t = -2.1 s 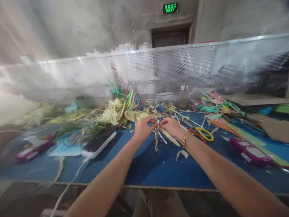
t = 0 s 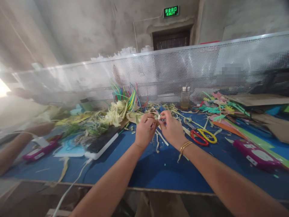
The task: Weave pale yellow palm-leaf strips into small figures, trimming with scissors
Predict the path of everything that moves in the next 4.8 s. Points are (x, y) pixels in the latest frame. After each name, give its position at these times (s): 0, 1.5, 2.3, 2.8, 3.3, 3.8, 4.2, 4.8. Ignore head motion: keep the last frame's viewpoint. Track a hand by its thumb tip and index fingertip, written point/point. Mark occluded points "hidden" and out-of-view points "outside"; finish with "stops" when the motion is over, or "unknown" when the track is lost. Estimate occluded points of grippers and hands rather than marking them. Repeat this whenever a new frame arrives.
small woven pale yellow palm-leaf figure: (158, 119) (160, 124) (162, 128) (162, 128) (163, 128) (162, 127) stops
left hand: (156, 122)/(157, 124) (159, 126)/(160, 129) (157, 130)/(158, 132) (157, 133)/(159, 135) (161, 134)/(161, 135) (161, 131)/(160, 132) (161, 130)/(155, 127) (160, 131)/(159, 131)
right hand: (161, 122)/(160, 114) (164, 124)/(164, 126) (167, 126)/(167, 128) (167, 127)/(167, 129) (165, 128)/(166, 130) (164, 129)/(166, 130) (164, 128)/(165, 131) (162, 128)/(163, 133)

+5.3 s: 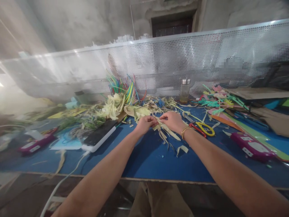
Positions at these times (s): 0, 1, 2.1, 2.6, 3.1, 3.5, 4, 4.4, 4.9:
left hand: (159, 122)/(157, 123) (159, 124)/(155, 123) (156, 118)/(156, 119) (156, 118)/(157, 120) (157, 121)/(157, 122) (157, 124)/(157, 125) (159, 123)/(158, 123) (161, 120)/(157, 117) (162, 120)/(160, 118)
right hand: (161, 120)/(160, 120) (160, 121)/(160, 122) (159, 118)/(158, 116) (159, 119)/(159, 119) (162, 118)/(160, 118) (165, 120)/(165, 121) (166, 117)/(166, 118) (163, 113)/(163, 111) (159, 114)/(160, 115)

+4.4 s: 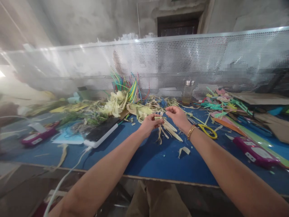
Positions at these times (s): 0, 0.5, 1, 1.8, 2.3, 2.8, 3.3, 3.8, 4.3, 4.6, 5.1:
small woven pale yellow palm-leaf figure: (161, 118) (161, 117) (161, 114) (155, 112) (153, 112) (154, 113) (154, 113) (155, 113) (159, 116) stops
scissors with red and yellow handles: (203, 130) (203, 130) (203, 130) (203, 130) (201, 130) (210, 120) (208, 105) (174, 115) (175, 119) stops
left hand: (164, 121)/(160, 117) (165, 121)/(163, 118) (164, 118)/(162, 118) (158, 114)/(155, 114) (159, 115)/(156, 113) (159, 114)/(157, 113) (159, 114)/(156, 114) (159, 113)/(156, 114) (161, 117)/(159, 118) stops
right hand: (167, 113)/(166, 111) (163, 114)/(163, 115) (168, 107)/(165, 109) (237, 126)/(234, 126) (206, 135)/(204, 129) (210, 121)/(209, 123) (202, 106)/(203, 102) (176, 120)/(177, 113) (176, 122)/(177, 116) (177, 121)/(177, 114) (174, 123)/(175, 116)

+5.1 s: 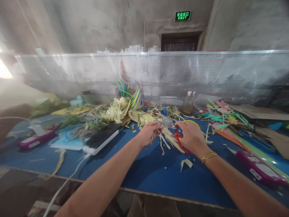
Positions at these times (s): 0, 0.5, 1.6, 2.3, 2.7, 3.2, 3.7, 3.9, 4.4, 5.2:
scissors with red and yellow handles: (177, 130) (176, 130) (179, 128) (177, 127) (177, 128) (181, 131) (179, 136) (179, 136) (179, 136) (180, 127)
left hand: (163, 125)/(160, 127) (163, 124)/(160, 125) (157, 121)/(157, 122) (160, 122)/(159, 122) (159, 122)/(158, 122) (161, 121)/(159, 121) (164, 123)/(160, 125) (164, 124)/(161, 125) stops
right hand: (176, 133)/(177, 126) (175, 133)/(177, 126) (179, 131)/(180, 124) (178, 132)/(179, 125) (176, 134)/(178, 126) (176, 135)/(177, 130) (173, 139)/(173, 133) (173, 140)/(173, 134) (173, 141)/(173, 134) (172, 129)/(176, 122)

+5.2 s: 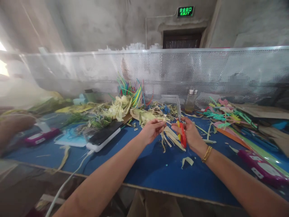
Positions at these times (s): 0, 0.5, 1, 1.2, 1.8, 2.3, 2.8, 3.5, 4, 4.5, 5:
small woven pale yellow palm-leaf figure: (165, 121) (166, 122) (167, 124) (167, 124) (168, 123) (160, 119) (153, 111) (157, 115) (158, 116) (158, 116) (154, 114)
scissors with red and yellow handles: (181, 125) (176, 123) (177, 124) (177, 124) (178, 124) (181, 123) (176, 130) (174, 131) (174, 131) (178, 128) (173, 135)
left hand: (165, 124)/(162, 122) (167, 125)/(164, 123) (169, 127)/(166, 125) (170, 126)/(167, 125) (169, 126)/(166, 125) (162, 119)/(159, 119) (154, 113)/(151, 114) (157, 116)/(153, 118) (159, 117)/(155, 119) (159, 116)/(154, 118) (159, 117)/(156, 116)
right hand: (173, 127)/(177, 120) (170, 123)/(173, 118) (170, 125)/(173, 119) (170, 124)/(173, 118) (171, 124)/(174, 118) (173, 124)/(175, 118) (167, 128)/(170, 129) (165, 130)/(167, 128) (166, 130)/(167, 128) (171, 123)/(173, 123) (164, 132)/(166, 134)

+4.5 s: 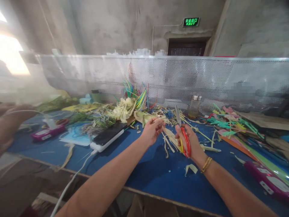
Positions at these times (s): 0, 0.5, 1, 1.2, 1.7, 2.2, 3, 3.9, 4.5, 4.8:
small woven pale yellow palm-leaf figure: (162, 120) (159, 117) (158, 120) (159, 120) (160, 121) (161, 122) (162, 121) (166, 123) (171, 129) (173, 130)
scissors with red and yellow handles: (182, 133) (177, 140) (176, 141) (177, 140) (177, 140) (176, 141) (182, 132) (192, 144) (199, 144) (199, 144)
left hand: (163, 120)/(158, 121) (163, 121)/(160, 120) (162, 122)/(161, 120) (163, 123)/(162, 121) (163, 124)/(162, 122) (163, 124)/(163, 122) (164, 122)/(161, 121) (166, 124)/(165, 123) (172, 130)/(170, 128) (174, 133)/(170, 132)
right hand: (175, 128)/(176, 128) (168, 136)/(170, 138) (169, 135)/(170, 142) (169, 134)/(170, 141) (171, 133)/(169, 141) (170, 133)/(170, 141) (176, 132)/(174, 132) (182, 133)/(181, 135) (171, 134)/(171, 137) (173, 134)/(174, 136)

